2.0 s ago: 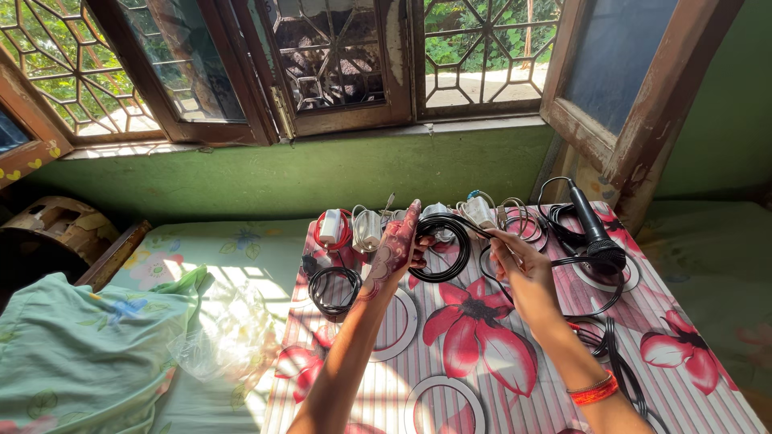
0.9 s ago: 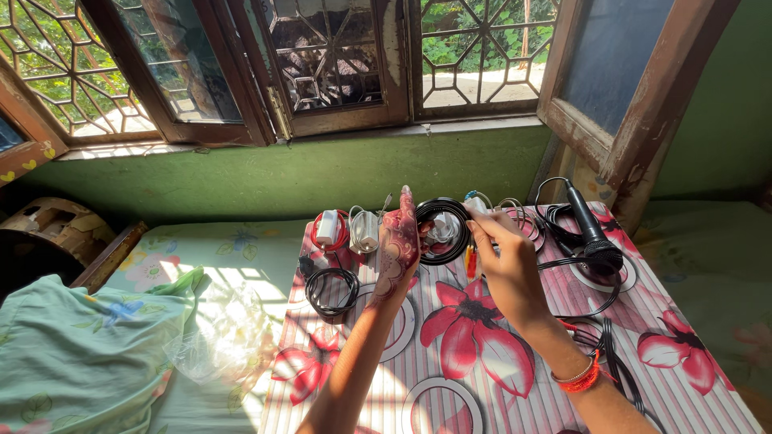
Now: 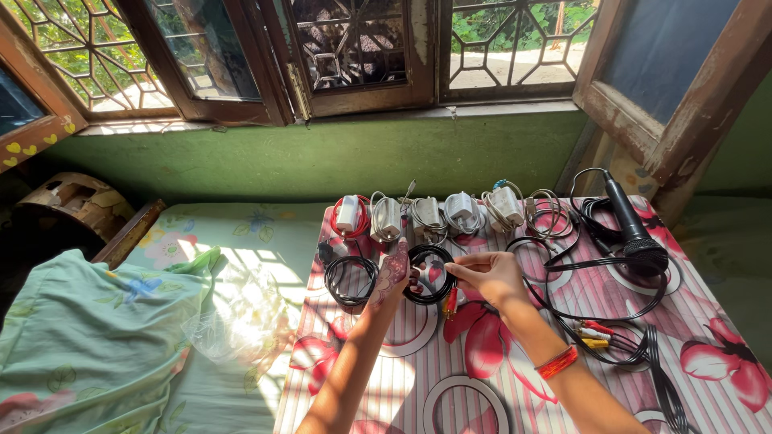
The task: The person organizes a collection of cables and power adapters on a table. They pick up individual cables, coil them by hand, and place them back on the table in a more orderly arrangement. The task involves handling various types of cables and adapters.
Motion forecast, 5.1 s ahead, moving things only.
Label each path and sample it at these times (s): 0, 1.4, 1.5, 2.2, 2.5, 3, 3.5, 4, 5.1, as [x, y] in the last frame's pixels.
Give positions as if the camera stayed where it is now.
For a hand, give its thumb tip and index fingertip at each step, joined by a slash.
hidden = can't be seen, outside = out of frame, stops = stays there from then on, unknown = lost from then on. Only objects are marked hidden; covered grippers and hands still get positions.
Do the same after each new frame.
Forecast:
long flat black RCA cable: [589, 309] [589, 309] [589, 309] [589, 309] [589, 309] [589, 311] [600, 317] [623, 313] [617, 313]
left hand: [414, 237]/[414, 249] [395, 268]/[395, 260] [397, 269]/[395, 260] [400, 244]/[401, 231] [394, 227]/[394, 215] [513, 257]/[510, 240] [533, 256]/[526, 249] [550, 225]/[569, 233] [537, 266]/[550, 253]
right hand: [452, 267]/[455, 266] [447, 261]/[450, 263] [449, 261]/[450, 263] [488, 246]/[483, 241] [533, 209]/[527, 202] [563, 258]/[558, 252] [576, 259]/[576, 259] [618, 219]/[608, 253] [679, 217]/[627, 227]

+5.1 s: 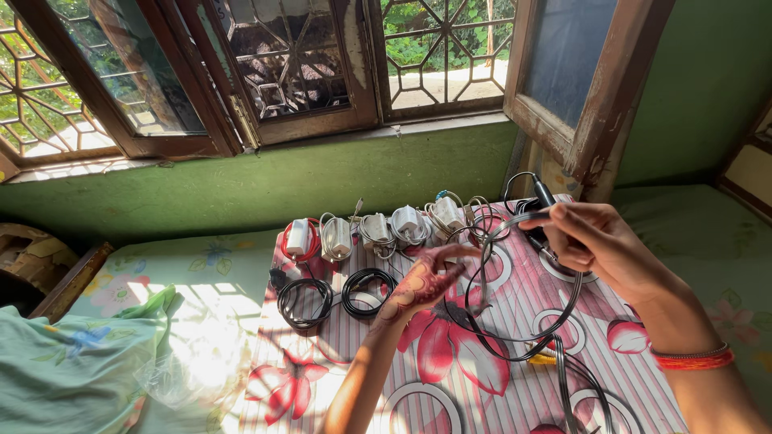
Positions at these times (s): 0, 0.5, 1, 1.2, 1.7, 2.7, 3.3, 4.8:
long flat black RCA cable: [526, 301] [522, 301] [512, 297] [510, 297] [494, 290] [469, 293] [466, 291] [472, 297]
left hand: [468, 268]/[480, 255] [476, 269]/[483, 255] [392, 209]/[396, 211] [426, 235]/[426, 228] [410, 232]/[429, 195] [431, 223]/[421, 205] [375, 261]/[421, 208] [441, 268]/[458, 243]
right hand: [564, 213]/[530, 225] [572, 193]/[541, 209] [551, 217]/[543, 205] [556, 209]/[547, 201] [520, 242]/[509, 230] [471, 258]/[464, 264] [472, 258]/[464, 258] [478, 256]/[465, 255]

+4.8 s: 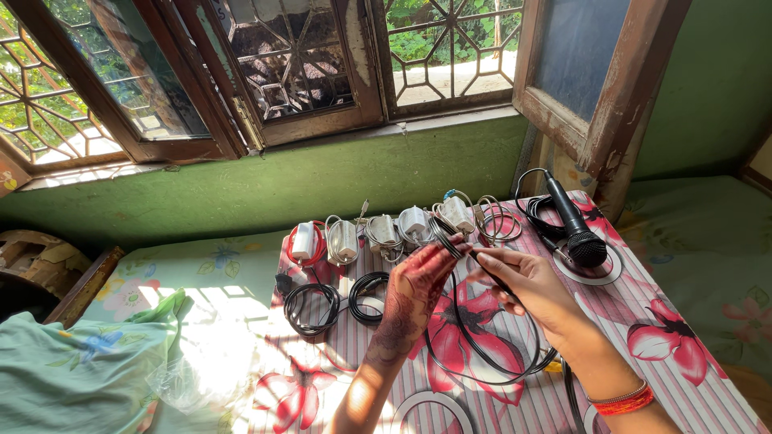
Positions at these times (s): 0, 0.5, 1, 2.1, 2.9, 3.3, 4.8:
left hand: [450, 274]/[467, 247] [460, 272]/[471, 242] [459, 250]/[454, 216] [466, 238]/[458, 201] [458, 252]/[465, 249] [396, 223]/[463, 244] [441, 262]/[462, 255]
right hand: [488, 259]/[475, 259] [492, 259]/[478, 249] [503, 254]/[494, 242] [487, 258]/[493, 231] [481, 281]/[464, 212] [476, 280]/[475, 219] [478, 283]/[472, 240]

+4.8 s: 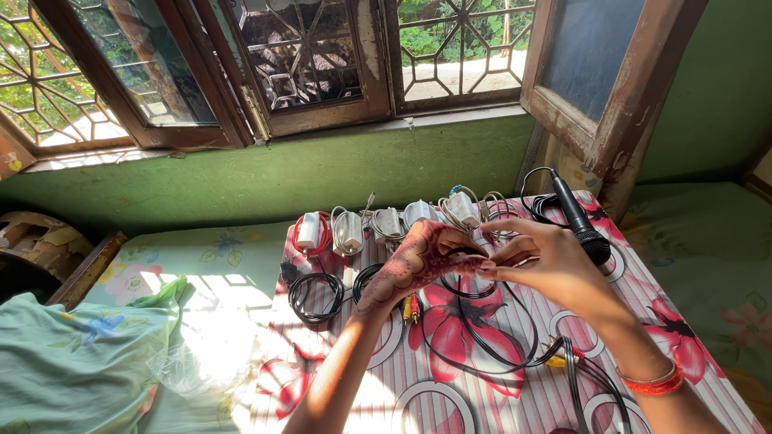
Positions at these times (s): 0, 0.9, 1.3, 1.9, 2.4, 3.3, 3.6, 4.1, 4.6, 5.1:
long flat black RCA cable: [485, 307] [471, 292] [472, 289] [479, 293] [483, 296] [472, 285] [466, 280] [469, 279] [469, 283] [476, 303]
left hand: [455, 254]/[475, 249] [455, 222]/[464, 219] [454, 217]/[464, 220] [457, 245]/[467, 230] [489, 242]/[484, 251] [441, 204]/[437, 234] [431, 202]/[432, 226] [426, 215]/[434, 222] [433, 216]/[437, 228] [479, 238]/[470, 261]
right hand: [489, 277]/[484, 235] [489, 278]/[484, 263] [493, 269]/[486, 257] [504, 260]/[491, 252] [492, 273]/[483, 265] [503, 248]/[482, 252] [497, 246]/[464, 254] [498, 243]/[474, 256] [497, 248]/[477, 257] [483, 259]/[467, 270]

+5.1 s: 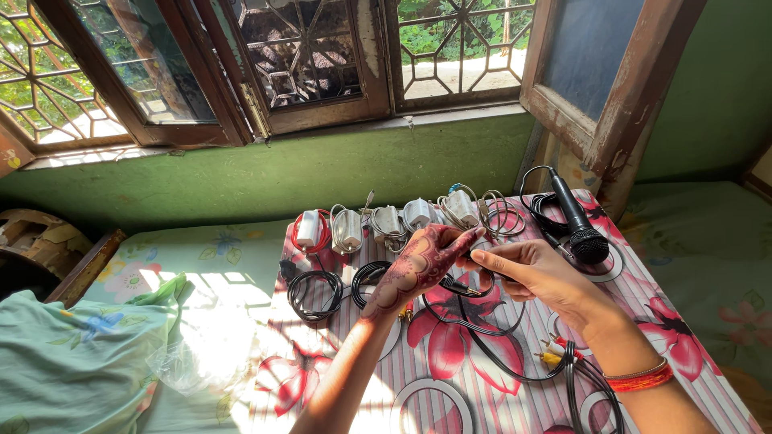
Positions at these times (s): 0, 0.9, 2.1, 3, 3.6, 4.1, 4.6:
long flat black RCA cable: [475, 300] [470, 276] [463, 275] [467, 283] [484, 294] [465, 268] [468, 266]
left hand: [478, 235]/[469, 259] [432, 197]/[431, 228] [426, 226]/[430, 235] [436, 202]/[441, 238] [464, 251]/[462, 242] [432, 221]/[428, 253] [436, 228]/[440, 253]
right hand: [482, 257]/[466, 268] [503, 248]/[473, 248] [498, 250]/[462, 247] [488, 255]/[466, 268] [461, 268]/[464, 285] [501, 243]/[483, 252] [500, 244]/[482, 264]

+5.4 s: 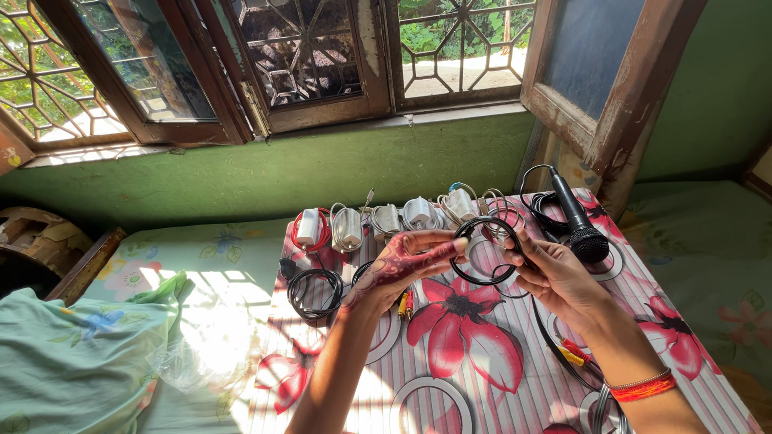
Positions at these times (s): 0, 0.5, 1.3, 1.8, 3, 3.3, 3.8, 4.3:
long flat black RCA cable: [490, 257] [477, 276] [458, 255] [456, 253] [478, 249] [481, 250] [472, 220] [469, 231]
left hand: [454, 244]/[462, 244] [474, 237]/[466, 265] [426, 209]/[428, 227] [426, 218]/[429, 216] [462, 251]/[470, 229] [471, 283]/[479, 245] [442, 228]/[468, 222] [474, 199]/[471, 228]
right hand: [528, 234]/[509, 251] [498, 256]/[480, 270] [503, 246]/[477, 248] [504, 259]/[471, 264] [528, 238]/[508, 249] [525, 235]/[508, 247] [517, 202]/[499, 217] [489, 214]/[472, 228]

